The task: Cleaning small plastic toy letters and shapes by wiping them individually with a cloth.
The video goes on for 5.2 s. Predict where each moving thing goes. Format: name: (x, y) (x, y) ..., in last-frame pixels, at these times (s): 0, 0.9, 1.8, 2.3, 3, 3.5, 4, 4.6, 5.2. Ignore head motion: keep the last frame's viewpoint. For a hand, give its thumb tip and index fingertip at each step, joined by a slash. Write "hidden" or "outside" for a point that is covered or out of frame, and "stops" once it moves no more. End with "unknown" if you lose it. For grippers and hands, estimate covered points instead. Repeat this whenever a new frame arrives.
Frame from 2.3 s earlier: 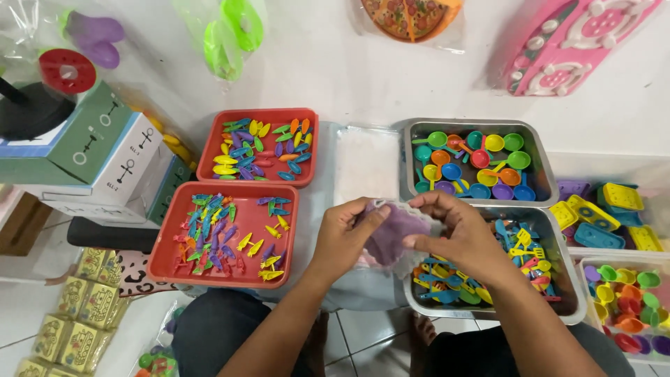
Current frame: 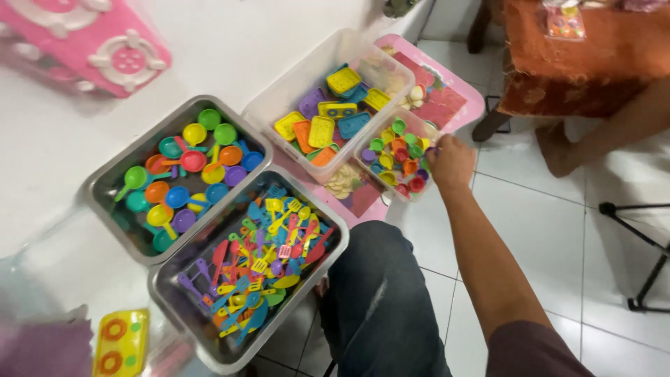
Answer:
purple cleaning cloth: hidden outside outside outside outside (88, 354) (90, 371) (74, 362) outside
purple toy pot: hidden outside (125, 318) (131, 348) (121, 358) (113, 329) (107, 332) (119, 317) (122, 343)
right hand: (436, 149)/(441, 147) outside (139, 335)/(113, 307) (124, 370)/(79, 355) outside/(92, 361) (136, 339)/(122, 339) (126, 354)/(124, 342) (135, 347)/(125, 342) (118, 353)/(117, 334)

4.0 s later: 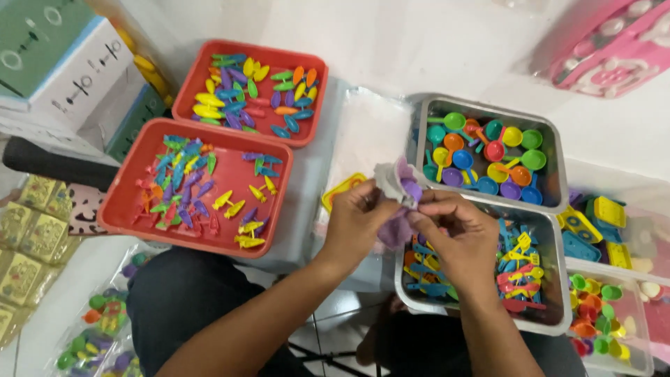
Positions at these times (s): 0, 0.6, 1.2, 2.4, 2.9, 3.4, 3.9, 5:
purple cleaning cloth: (395, 201) (408, 191) (394, 209) (405, 221) (405, 232) (388, 218) (311, 132) (406, 225)
purple toy pot: (411, 191) (428, 192) (413, 207) hidden hidden (436, 203) (386, 161) (376, 161)
left hand: (403, 200)/(400, 201) (405, 196)/(410, 190) (394, 201)/(390, 198) (411, 208)/(420, 207) (401, 201)/(408, 226) (402, 200)/(382, 218) (297, 110)/(310, 123) (407, 218)/(397, 216)
right hand: (409, 215)/(420, 209) (414, 217)/(422, 209) (414, 210)/(423, 200) (432, 206)/(435, 188) (422, 208)/(428, 201) (431, 198)/(444, 201) (394, 159)/(387, 147) (427, 218)/(418, 212)

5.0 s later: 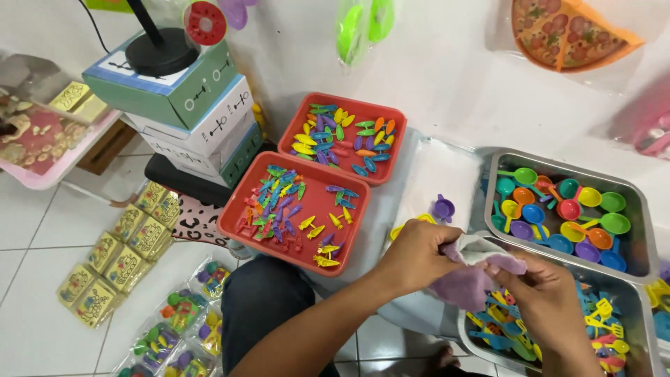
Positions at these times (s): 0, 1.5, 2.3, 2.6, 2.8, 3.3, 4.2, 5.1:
purple cleaning cloth: (471, 270) (512, 251) (460, 276) (460, 281) (457, 278) (452, 277) (460, 281) (459, 278)
blue two-piece toy shape: (381, 153) (469, 243) hidden hidden hidden hidden hidden hidden
left hand: (474, 262)/(464, 259) (473, 253)/(475, 247) (444, 267)/(425, 286) (441, 268)/(423, 288) (439, 265)/(438, 292) (439, 267)/(432, 292) (447, 270)/(455, 289) (456, 270)/(428, 295)
right hand: (492, 268)/(483, 261) (498, 267)/(510, 249) (452, 278)/(465, 265) (460, 284)/(463, 267) (452, 283)/(465, 268) (457, 277)/(458, 268) (463, 279)/(462, 265) (454, 284)/(470, 273)

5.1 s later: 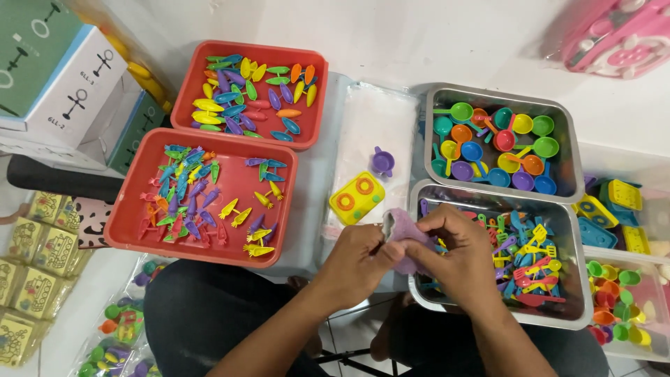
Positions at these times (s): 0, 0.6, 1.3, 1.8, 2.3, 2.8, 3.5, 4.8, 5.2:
purple cleaning cloth: (406, 239) (414, 243) (410, 236) (410, 240) (456, 200) (442, 224) (437, 202) (405, 199) (409, 215)
blue two-piece toy shape: hidden hidden hidden hidden (386, 198) (417, 196) (426, 174) (397, 208) (390, 191)
left hand: (399, 238)/(375, 266) (393, 246)/(375, 260) (388, 224)/(379, 257) (385, 240)/(409, 218) (391, 215)/(386, 195) (411, 221)/(418, 198) (389, 196)/(420, 181) (395, 205)/(400, 189) (381, 184)/(385, 178)
right hand: (401, 247)/(416, 232) (415, 237)/(413, 230) (408, 238)/(409, 210) (415, 247)/(420, 229) (476, 196)/(470, 183) (443, 219)/(446, 198) (435, 190)/(443, 181) (419, 210)/(402, 190) (422, 208)/(417, 194)

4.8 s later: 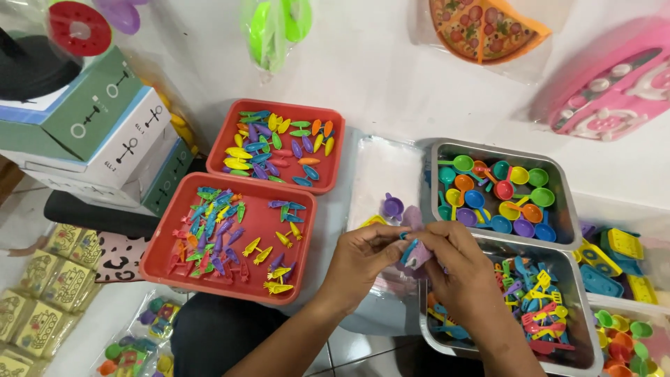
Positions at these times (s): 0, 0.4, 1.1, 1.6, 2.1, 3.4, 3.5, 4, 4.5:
purple cleaning cloth: (416, 241) (419, 256) (508, 215) (488, 269) (373, 190) (413, 243) (412, 243) (408, 244) (413, 256)
blue two-piece toy shape: (408, 249) (402, 233) (389, 213) stops
red toy utensil set: hidden hidden hidden hidden (460, 275) (445, 238) (445, 239) (423, 252) (432, 266)
left hand: (407, 246)/(411, 231) (394, 227)/(397, 222) (372, 208)/(378, 203) (490, 269)/(485, 244) (360, 174)/(369, 171) (421, 240)/(413, 245) (421, 237)/(414, 243) (415, 232)/(419, 223) (429, 249)/(424, 251)
right hand: (429, 251)/(413, 233) (431, 250)/(427, 237) (533, 201)/(534, 192) (492, 242)/(494, 232) (468, 279)/(458, 269) (433, 255)/(447, 225) (433, 252)/(447, 227) (425, 269)/(419, 244) (436, 253)/(438, 223)

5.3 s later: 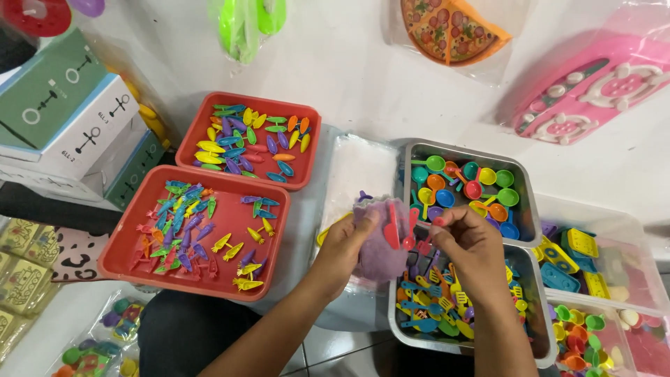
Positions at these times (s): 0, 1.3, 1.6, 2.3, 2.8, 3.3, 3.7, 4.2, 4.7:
purple cleaning cloth: (382, 241) (398, 254) (399, 263) (396, 262) (386, 245) (378, 221) (348, 204) (390, 239) (382, 239)
red toy utensil set: (404, 227) (421, 252) (420, 249) (415, 241) (412, 236) (420, 231) (418, 239) (417, 229) (410, 235)
left hand: (381, 217)/(387, 223) (401, 250)/(392, 252) (406, 258)/(405, 252) (399, 252)/(392, 260) (395, 236)/(396, 226) (381, 217)/(384, 215) (331, 196)/(344, 186) (395, 235)/(399, 223) (387, 239)/(386, 242)
right hand: (430, 233)/(435, 228) (415, 234)/(413, 222) (417, 233)/(418, 221) (413, 241)/(401, 236) (406, 245)/(405, 225) (439, 227)/(439, 218) (436, 231)/(439, 223) (417, 232)/(427, 221) (410, 238)/(417, 226)

